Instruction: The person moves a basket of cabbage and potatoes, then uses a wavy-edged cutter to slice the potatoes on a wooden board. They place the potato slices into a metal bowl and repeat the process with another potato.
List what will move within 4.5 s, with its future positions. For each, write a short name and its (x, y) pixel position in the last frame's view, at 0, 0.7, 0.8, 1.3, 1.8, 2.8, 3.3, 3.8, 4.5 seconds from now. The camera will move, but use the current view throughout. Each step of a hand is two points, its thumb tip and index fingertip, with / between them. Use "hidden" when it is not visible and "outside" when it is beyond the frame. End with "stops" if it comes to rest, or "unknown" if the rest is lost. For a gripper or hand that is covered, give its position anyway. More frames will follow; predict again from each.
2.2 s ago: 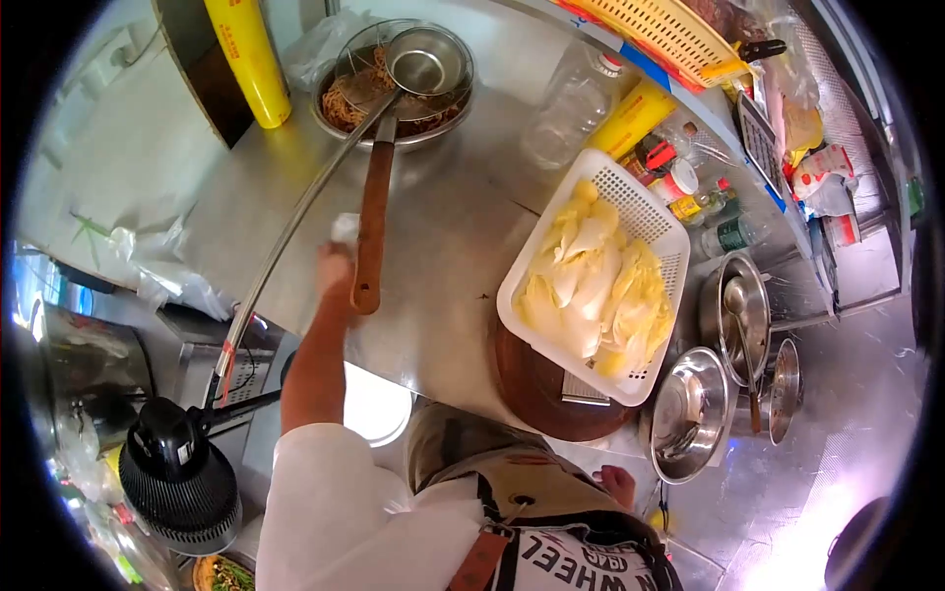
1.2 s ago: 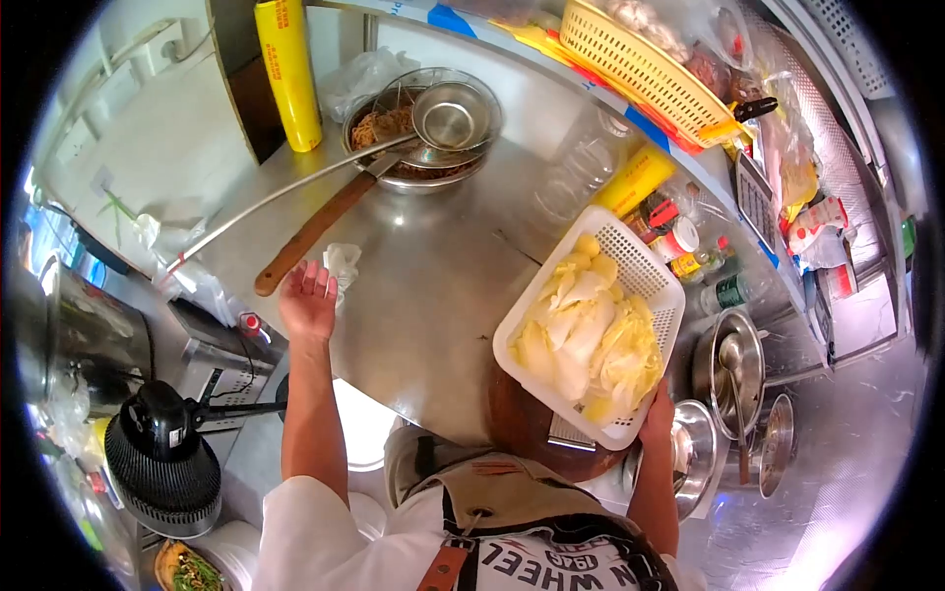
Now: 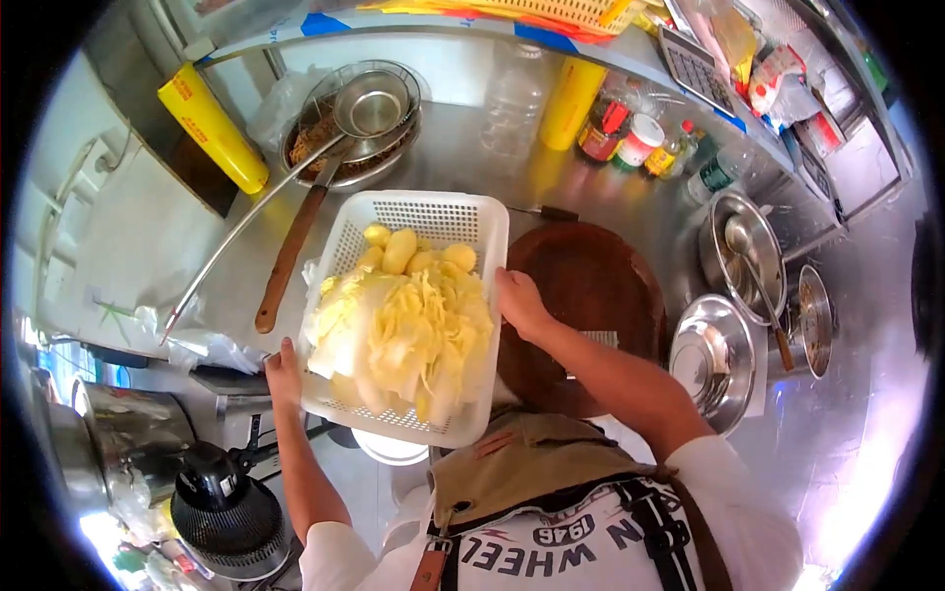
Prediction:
wavy-edged metal cutter: (596, 346) (583, 360) (581, 359) (595, 336) (608, 327) (612, 338) (611, 342) (595, 339) (592, 338)
small peeled potato: (459, 257) (459, 253) (456, 250) (444, 233) (540, 347) (583, 358) (590, 354) (589, 353) (563, 344)
left hand: (284, 339)/(297, 365) (466, 265)/(462, 254) (456, 261)/(455, 258) (467, 248)/(458, 224) (562, 353)/(543, 338) (584, 349)/(579, 353) (596, 349)/(584, 349) (588, 355)/(580, 354) (575, 357)/(566, 341)
right hand: (499, 273)/(492, 293) (593, 374)/(590, 343) (587, 387)/(585, 346) (593, 372)/(596, 356) (609, 350)/(607, 333) (614, 364)/(625, 361) (615, 375)/(628, 371) (598, 368)/(609, 366) (595, 354)/(599, 357)

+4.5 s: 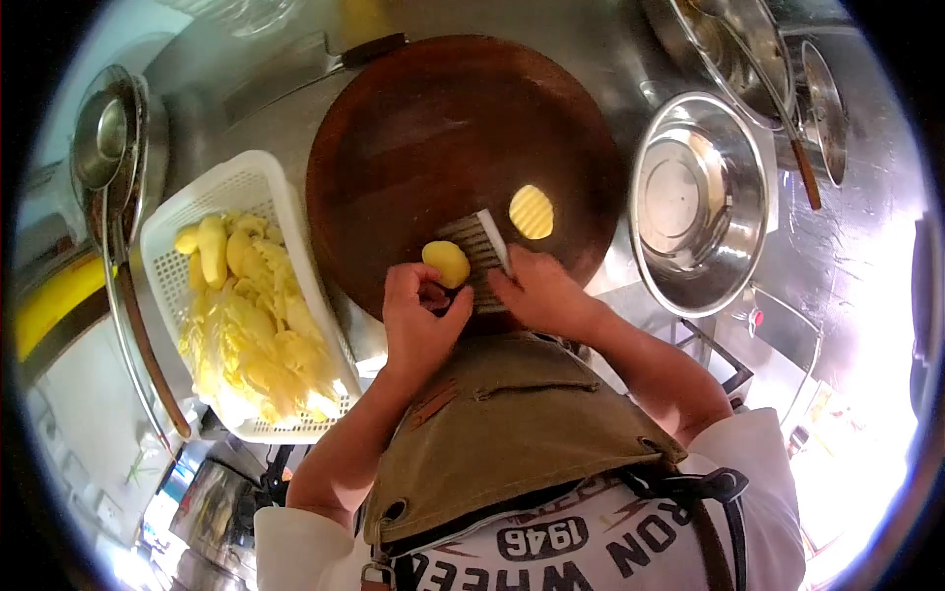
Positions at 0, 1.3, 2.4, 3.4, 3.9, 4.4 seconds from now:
wavy-edged metal cutter: (478, 254) (455, 263) (431, 268) (615, 261) (629, 292) (598, 251)
small peeled potato: (446, 263) (456, 266) (458, 262) (445, 241) (622, 186) (683, 210)
crinkle-cut potato half: (532, 211) (532, 211) (532, 211) (532, 211) (532, 211) (491, 194)
left hand: (462, 293)/(437, 278) (460, 293)/(462, 270) (448, 298)/(452, 276) (495, 259)/(481, 231) (682, 234)/(675, 178) (501, 225)/(492, 213)
right hand: (494, 274)/(507, 266) (483, 302)/(497, 293) (459, 304)/(469, 291) (625, 282)/(628, 274) (635, 313)/(632, 290) (610, 274)/(612, 266)

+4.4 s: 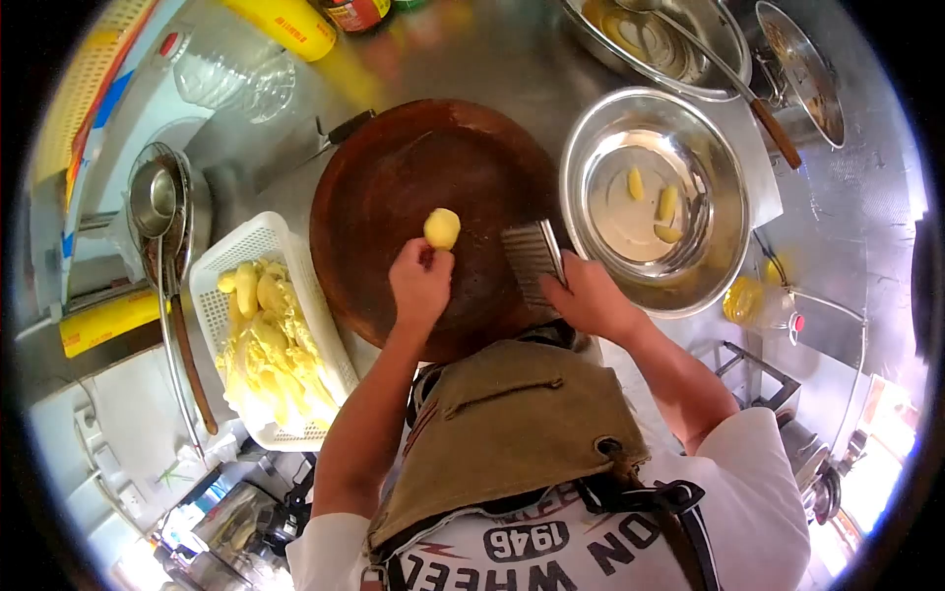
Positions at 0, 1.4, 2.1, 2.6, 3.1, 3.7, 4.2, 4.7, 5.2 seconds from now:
wavy-edged metal cutter: (533, 260) (427, 248) (422, 257) (435, 242) (476, 222) (604, 273) (599, 294) (567, 292) (530, 289)
crinkle-cut potato half: (442, 228) (449, 252) (440, 253) (433, 256) (450, 244) (474, 243) hidden hidden hidden
peeled potato: hidden hidden hidden hidden hidden hidden (201, 320) (220, 307) (231, 299)
left hand: (443, 250)/(437, 242) (437, 277)/(443, 261) (428, 279)/(430, 266) (431, 282)/(429, 266) (462, 250)/(441, 222) (509, 253)/(499, 226) (429, 173)/(418, 162) (239, 295)/(230, 298) (235, 310)/(218, 298)
right hand: (545, 279)/(554, 273) (457, 275)/(462, 270) (447, 281)/(455, 270) (454, 271)/(470, 268) (485, 239)/(492, 246) (613, 292)/(609, 281) (608, 309)/(608, 304) (578, 313)/(579, 294) (539, 308)/(542, 299)

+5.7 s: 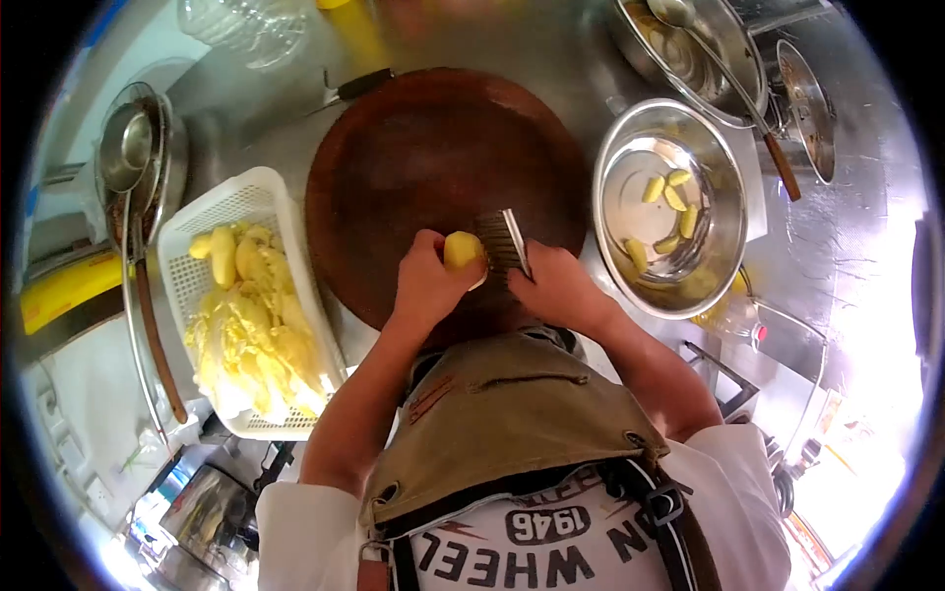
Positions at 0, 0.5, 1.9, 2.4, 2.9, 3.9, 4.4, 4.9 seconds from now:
wavy-edged metal cutter: (502, 247) (503, 240) (498, 231) (487, 235) (476, 241) (470, 230) (434, 246) (439, 246)
peeled potato: (464, 251) (480, 248) (477, 253) (444, 249) (449, 245) (449, 255) (453, 260) (446, 264)
left hand: (478, 263)/(443, 244) (480, 261)/(463, 263) (482, 263)/(464, 261) (454, 284)/(439, 276) (445, 272)/(449, 255) (435, 273)/(443, 256) (436, 281)/(445, 263) (426, 284)/(429, 267)
right hand: (514, 270)/(527, 261) (512, 264)/(529, 259) (514, 273)/(528, 260) (493, 261)/(510, 258) (494, 271)/(509, 272) (483, 262)/(499, 258) (454, 279)/(467, 275) (447, 274)/(467, 266)

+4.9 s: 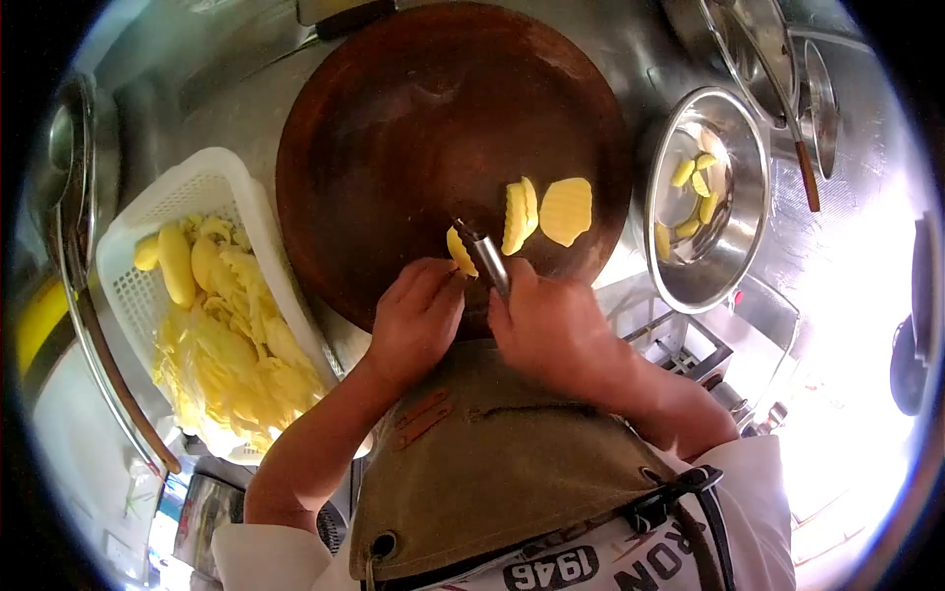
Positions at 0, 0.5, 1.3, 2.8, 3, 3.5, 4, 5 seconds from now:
wavy-edged metal cutter: (484, 257) (449, 251) (688, 276) (686, 277) (600, 244) (541, 264) (523, 260) (502, 255)
peeled potato: (461, 251) (463, 234) (469, 201) (696, 182) stops
crinkle-cut potato half: (565, 210) (565, 210) (565, 210) (517, 213) (500, 258) (500, 250) (503, 252) (498, 246)
left hand: (455, 294)/(460, 276) (455, 293)/(457, 277) (525, 249)/(536, 200) (540, 225)/(515, 198) (497, 295)/(483, 272) (510, 297)/(518, 276) (502, 300)/(512, 281) (492, 297)/(502, 278)
right hand: (498, 296)/(523, 284) (482, 284)/(493, 274) (690, 295)/(684, 270) (691, 296)/(678, 277) (609, 278)/(612, 267) (565, 298)/(578, 290) (555, 311)/(564, 306) (528, 290)/(544, 284)

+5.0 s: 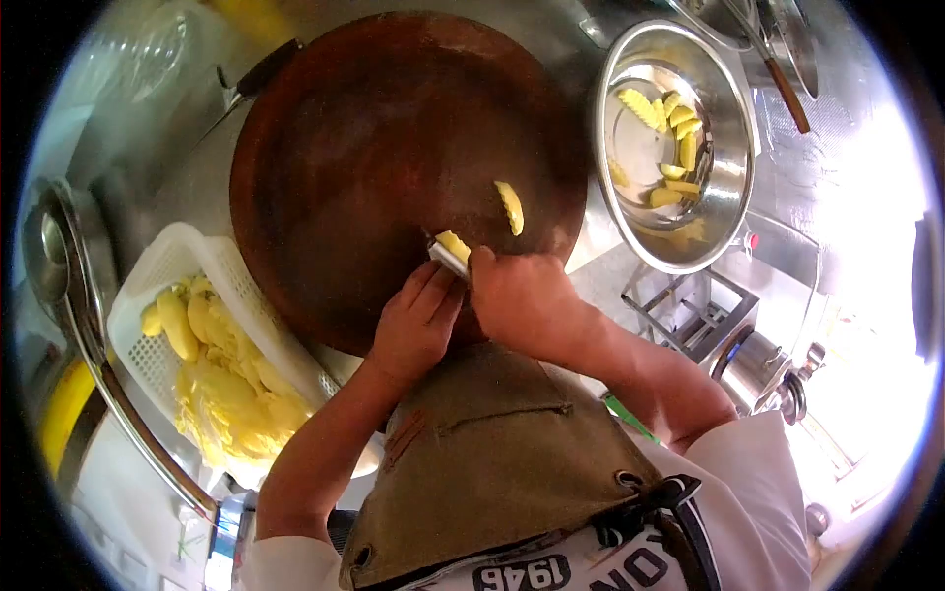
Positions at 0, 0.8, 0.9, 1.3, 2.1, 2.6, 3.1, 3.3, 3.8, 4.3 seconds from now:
wavy-edged metal cutter: (446, 259) (460, 257) (536, 222) (538, 213) (669, 196) (673, 209) (572, 241) (490, 265) (495, 232) (494, 229)
crinkle-cut potato half: (453, 247) (445, 268) (455, 260) (499, 221) (647, 173) hidden hidden hidden hidden hidden
peeled potato: (152, 319) (152, 319) (152, 319) (152, 319) (152, 319) (140, 337) (121, 369) (403, 306) (466, 261) (468, 259)
left hand: (452, 301)/(457, 280) (444, 304)/(444, 287) (442, 304)/(433, 283) (520, 255)/(477, 200) (654, 213)/(644, 166) (164, 301)/(159, 314) (130, 361)/(115, 346) (412, 303)/(373, 268) (463, 262)/(447, 246) (456, 263)/(448, 247)
right hand: (480, 288)/(496, 279) (484, 290)/(498, 279) (535, 260)/(554, 255) (549, 244)/(556, 235) (683, 210)/(674, 201) (685, 227)/(680, 203) (609, 251)/(594, 237) (511, 290)/(517, 266) (510, 267)/(515, 243) (508, 266)/(515, 244)

